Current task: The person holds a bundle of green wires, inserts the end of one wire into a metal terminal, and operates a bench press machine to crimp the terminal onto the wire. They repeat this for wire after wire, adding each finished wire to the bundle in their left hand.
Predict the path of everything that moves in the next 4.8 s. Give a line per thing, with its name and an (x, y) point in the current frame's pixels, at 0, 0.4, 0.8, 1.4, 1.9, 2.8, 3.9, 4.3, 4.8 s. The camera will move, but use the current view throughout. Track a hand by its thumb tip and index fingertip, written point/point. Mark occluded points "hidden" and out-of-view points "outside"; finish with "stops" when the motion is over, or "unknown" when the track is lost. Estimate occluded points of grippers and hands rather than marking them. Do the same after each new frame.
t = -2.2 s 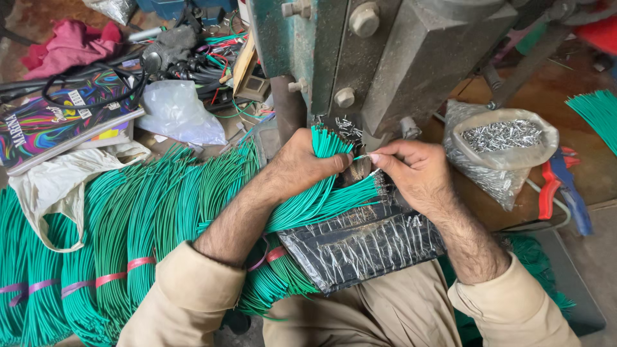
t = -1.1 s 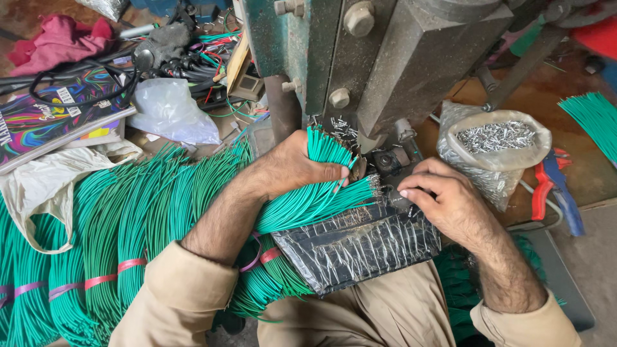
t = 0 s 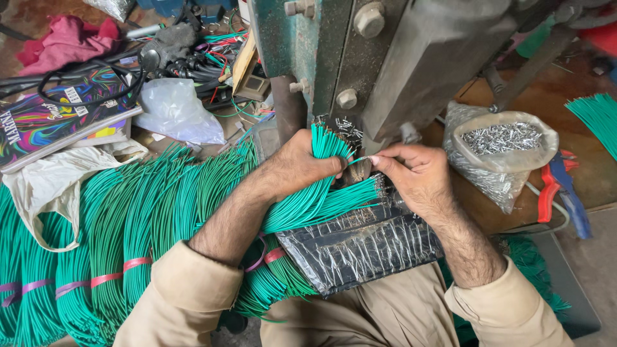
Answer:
right hand: (377, 160)/(376, 156) (407, 205)/(402, 196) (396, 159)/(390, 152) (377, 160)/(376, 156) (420, 221)/(410, 208) (379, 160)/(376, 156) (406, 178)/(404, 171) (381, 160)/(379, 154) (376, 163)/(374, 157)

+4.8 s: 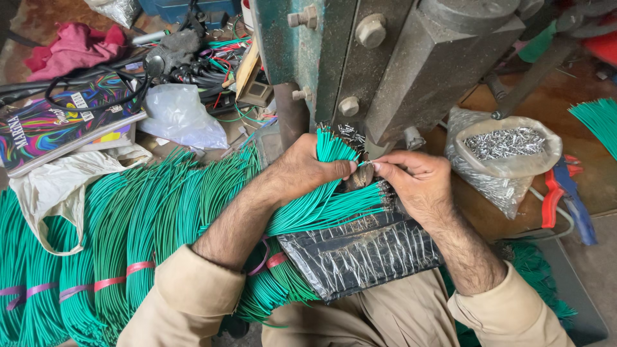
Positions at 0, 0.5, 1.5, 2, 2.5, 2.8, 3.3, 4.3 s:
handful of metal terminals: hidden hidden (495, 144) (464, 177) (418, 214) (413, 211) stops
right hand: (378, 168)/(376, 162) (378, 165)/(377, 160) (498, 148)/(499, 136) (467, 171)/(460, 164) (421, 211)/(413, 204) (420, 203)/(418, 193) (434, 189)/(429, 183) (426, 160)/(420, 155)

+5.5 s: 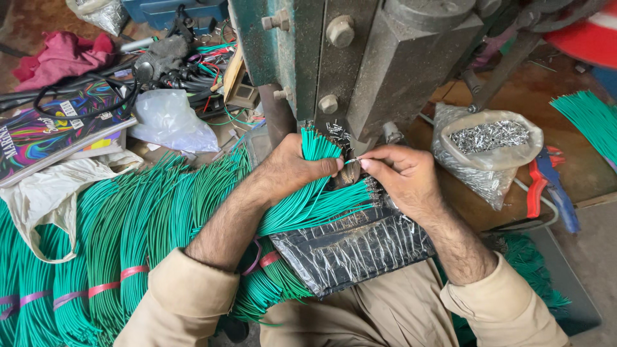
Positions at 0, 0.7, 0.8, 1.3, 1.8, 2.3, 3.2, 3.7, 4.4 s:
left hand: (339, 167)/(338, 165) (348, 174)/(350, 173) (344, 171)/(347, 163) (342, 171)/(342, 173) (343, 168)/(343, 168) (345, 171)/(346, 171) (344, 168)/(342, 170) (342, 168)/(342, 169) (347, 173)/(349, 167)
right hand: (367, 166)/(362, 159) (419, 173)/(414, 167) (418, 162)/(415, 159) (370, 163)/(366, 160) (369, 164)/(367, 160) (397, 197)/(393, 187) (369, 163)/(367, 162) (381, 171)/(374, 166) (403, 163)/(399, 152)

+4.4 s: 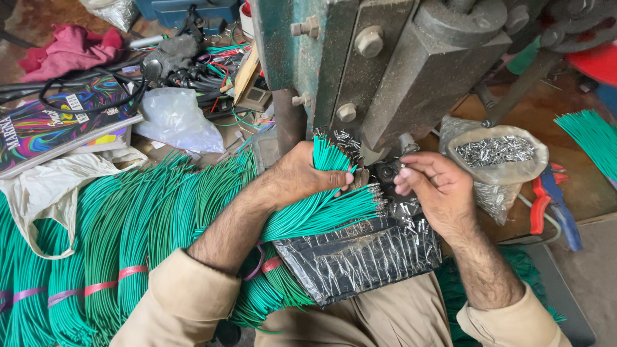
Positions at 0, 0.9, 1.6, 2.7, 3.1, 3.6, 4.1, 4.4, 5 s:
left hand: (352, 181)/(353, 174) (348, 173)/(345, 177) (353, 186)/(352, 182) (346, 174)/(344, 177) (345, 174)/(341, 178) (351, 181)/(350, 178) stops
right hand: (406, 173)/(403, 162) (373, 172)/(373, 169) (415, 201)/(413, 195) (373, 171)/(371, 170) (376, 175)/(371, 168) (419, 200)/(423, 197) (377, 170)/(373, 167) (372, 172)/(370, 170) (413, 206)/(408, 194)

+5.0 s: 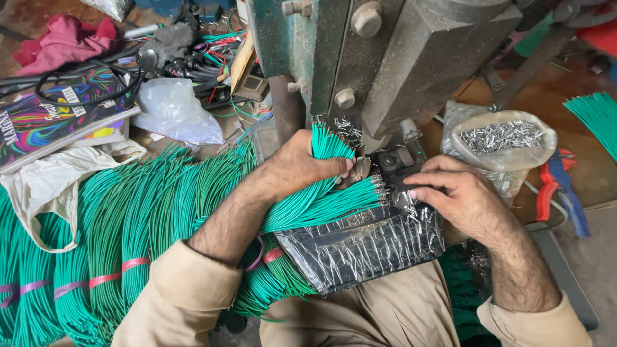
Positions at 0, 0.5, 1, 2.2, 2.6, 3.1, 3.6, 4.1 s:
right hand: (417, 195)/(411, 183) (406, 159)/(398, 150) (375, 158)/(372, 156) (389, 163)/(386, 152) (377, 161)/(374, 158) (403, 177)/(396, 168) (398, 162)/(393, 155) (377, 160)/(375, 157)

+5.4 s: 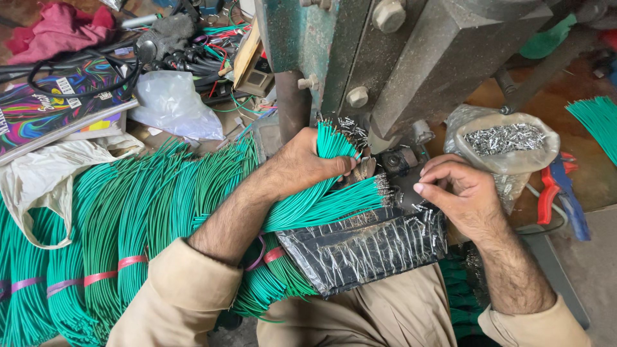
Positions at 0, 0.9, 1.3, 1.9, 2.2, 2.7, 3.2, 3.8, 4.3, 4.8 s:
right hand: (419, 191)/(425, 184) (379, 158)/(374, 157) (376, 160)/(374, 157) (419, 197)/(416, 190) (401, 163)/(397, 156) (377, 162)/(375, 158) (380, 168)/(374, 158) (397, 168)/(395, 159) (378, 160)/(375, 158) (388, 174)/(381, 166)

